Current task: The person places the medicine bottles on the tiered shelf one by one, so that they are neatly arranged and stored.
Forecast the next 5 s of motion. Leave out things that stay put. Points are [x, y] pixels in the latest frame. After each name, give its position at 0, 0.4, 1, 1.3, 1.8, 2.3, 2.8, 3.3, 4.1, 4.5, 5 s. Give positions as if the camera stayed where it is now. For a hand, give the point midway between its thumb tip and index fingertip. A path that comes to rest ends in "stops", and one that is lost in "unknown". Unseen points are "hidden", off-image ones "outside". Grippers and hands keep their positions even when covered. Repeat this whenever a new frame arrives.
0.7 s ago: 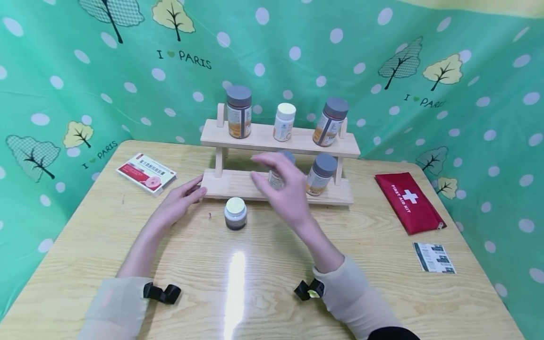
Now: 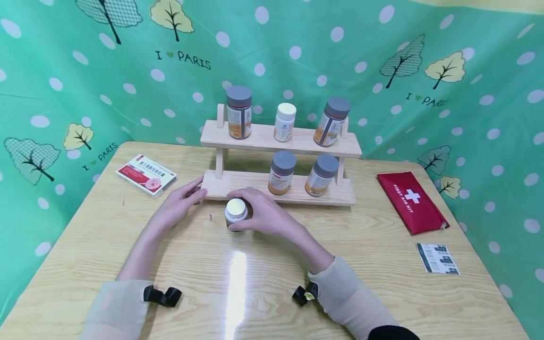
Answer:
small dark bottle with white cap: [236, 214] [236, 215] [236, 214] [235, 203] [233, 169] [236, 168] [236, 172] stops
right hand: [223, 213] [227, 214] [227, 214] [227, 201] [222, 162] [226, 159] [226, 163] [225, 167] stops

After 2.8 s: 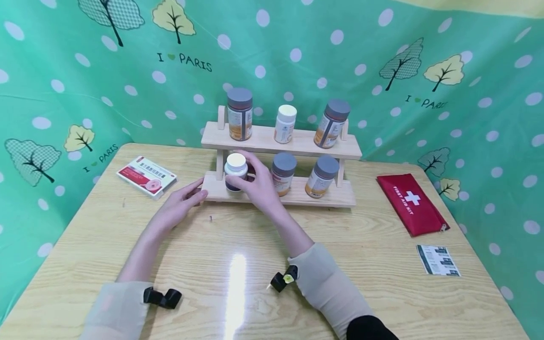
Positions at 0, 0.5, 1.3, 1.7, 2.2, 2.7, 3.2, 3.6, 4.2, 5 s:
left hand: [200, 184] [200, 183] [200, 184] [200, 184] [200, 184] [200, 184] [200, 184] [199, 185] [199, 185] [188, 174]
right hand: [226, 164] [226, 168] [226, 169] [226, 170] [226, 171] [225, 171] [225, 169] [225, 167] [236, 152] [281, 138]

